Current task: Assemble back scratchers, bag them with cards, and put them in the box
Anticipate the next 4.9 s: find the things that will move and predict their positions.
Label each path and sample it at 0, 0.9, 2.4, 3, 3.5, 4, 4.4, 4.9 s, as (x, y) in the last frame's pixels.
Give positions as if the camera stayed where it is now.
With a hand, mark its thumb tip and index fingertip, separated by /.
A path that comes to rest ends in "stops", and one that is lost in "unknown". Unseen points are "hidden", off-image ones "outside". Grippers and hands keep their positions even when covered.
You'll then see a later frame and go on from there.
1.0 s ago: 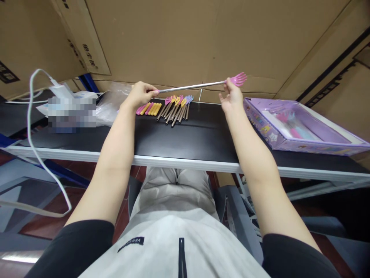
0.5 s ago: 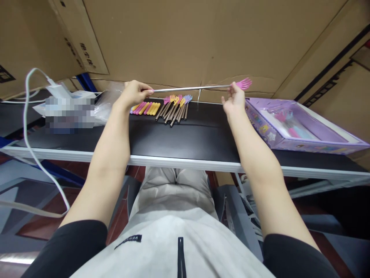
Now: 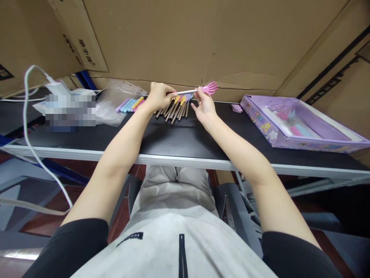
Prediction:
pink telescopic back scratcher: (188, 92) (186, 99) (199, 105) (192, 99) (198, 105) (201, 109) stops
left hand: (174, 95)/(175, 100) (186, 103)/(182, 109) (194, 110)/(189, 115) (191, 102)/(187, 109) (188, 111)/(193, 111) (185, 113)/(186, 117) (164, 107)/(163, 110) (162, 109)/(161, 111)
right hand: (199, 85)/(200, 89) (188, 97)/(189, 94) (210, 88)/(206, 95) (190, 94)/(191, 100) (198, 106)/(194, 110) unknown

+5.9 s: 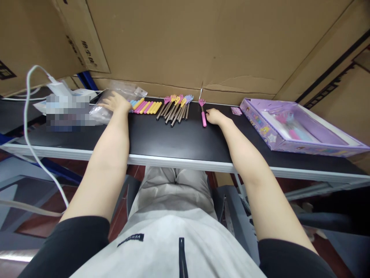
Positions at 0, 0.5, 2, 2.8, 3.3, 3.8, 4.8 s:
narrow clear plastic bag: (117, 99) (119, 96) (195, 104) (176, 103) (172, 103) (168, 106) (160, 108)
left hand: (135, 98)/(119, 98) (159, 98)/(149, 98) (186, 101)/(190, 85) (167, 96)/(176, 92) (161, 103)/(167, 97) (174, 108)/(178, 103) (181, 111)/(183, 110)
right hand: (206, 114)/(205, 114) (206, 114)/(205, 114) (188, 100)/(188, 83) (191, 119)/(188, 110) (194, 111)/(196, 105) (185, 111)/(190, 108) (186, 113)/(190, 112)

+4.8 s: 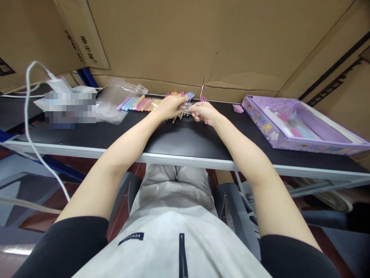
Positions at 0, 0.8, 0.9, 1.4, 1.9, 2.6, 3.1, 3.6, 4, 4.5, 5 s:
pink telescopic back scratcher: (203, 100) (208, 109) (208, 110) (211, 96) (200, 101) (195, 102) (182, 103) (170, 105) (165, 105) (159, 106) (160, 105)
narrow clear plastic bag: (161, 105) (151, 102) (151, 102) (148, 102) (148, 102) (149, 103) (151, 103) stops
left hand: (182, 108)/(184, 108) (168, 105)/(168, 106) (168, 106)/(169, 106) (166, 106)/(167, 105) (168, 109)/(165, 106) (174, 112)/(167, 107) (174, 109)/(171, 106) (180, 110)/(176, 109) (178, 109)/(176, 107) (181, 110)/(177, 108) (180, 109)/(178, 109)

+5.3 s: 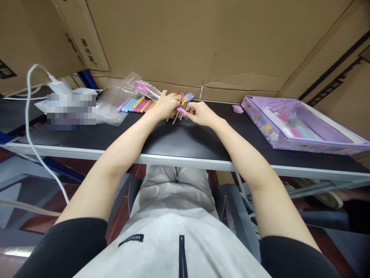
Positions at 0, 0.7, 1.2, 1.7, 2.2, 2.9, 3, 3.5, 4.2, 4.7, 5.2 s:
pink telescopic back scratcher: (161, 99) (181, 106) (193, 111) (200, 104) (197, 104) (181, 108) (177, 108) (170, 109) (168, 108) stops
narrow clear plastic bag: (156, 95) (184, 109) (194, 114) (200, 106) (198, 103) (183, 108) (180, 108) (174, 109) stops
left hand: (176, 108)/(179, 111) (191, 113)/(194, 110) (197, 119)/(206, 116) (185, 105)/(194, 100) (190, 113)/(193, 106) (173, 110)/(184, 98) (170, 109)/(181, 98) (164, 110)/(172, 106) (164, 113)/(173, 107) (170, 114)/(174, 108) unknown
right hand: (179, 113)/(187, 116) (192, 88)/(197, 99) (191, 100)/(191, 105) (201, 97)/(204, 100) (194, 98)/(199, 101) (194, 103)/(193, 103) (195, 103)/(194, 103) (201, 104)/(202, 102) (200, 105)/(201, 102) (216, 103)/(214, 101) (236, 111)/(237, 109)

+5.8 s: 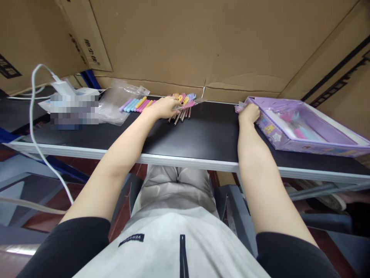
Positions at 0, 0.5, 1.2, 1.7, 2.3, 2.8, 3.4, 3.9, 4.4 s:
pink telescopic back scratcher: (169, 110) (169, 110) (168, 110) (166, 111) (163, 112) (161, 112) stops
narrow clear plastic bag: (173, 109) (174, 109) (171, 109) (170, 110) (167, 112) (166, 111) stops
small purple printed card: (242, 106) (235, 93) (208, 96) (211, 95) (201, 98) (199, 97) (200, 96) (202, 96) (200, 94)
left hand: (177, 112)/(181, 109) (178, 112)/(181, 110) (185, 108)/(188, 105) (196, 103)/(199, 99) (198, 104)/(194, 100) unknown
right hand: (247, 110)/(243, 109) (234, 95)/(230, 94) (210, 96)/(210, 91) (213, 96)/(215, 97) (202, 100)/(207, 102) (198, 98)/(204, 102) (197, 99)/(204, 101) (201, 100)/(204, 100) (197, 97)/(206, 101)

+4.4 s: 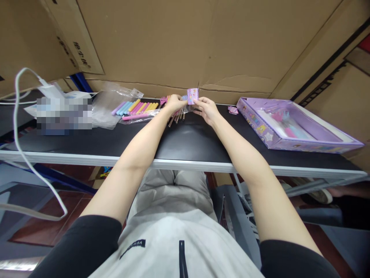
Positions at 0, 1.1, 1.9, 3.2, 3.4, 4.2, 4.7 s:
narrow clear plastic bag: (157, 114) hidden (156, 115) (158, 115) (158, 115) (164, 114) (164, 113)
small purple printed card: (193, 96) (193, 105) (194, 103) (192, 108) stops
right hand: (190, 99)/(198, 102) (195, 108)/(198, 106) (194, 108)/(199, 106) (191, 105)/(196, 106) (191, 105)/(198, 105) (198, 103)/(203, 103) (196, 102)/(201, 103)

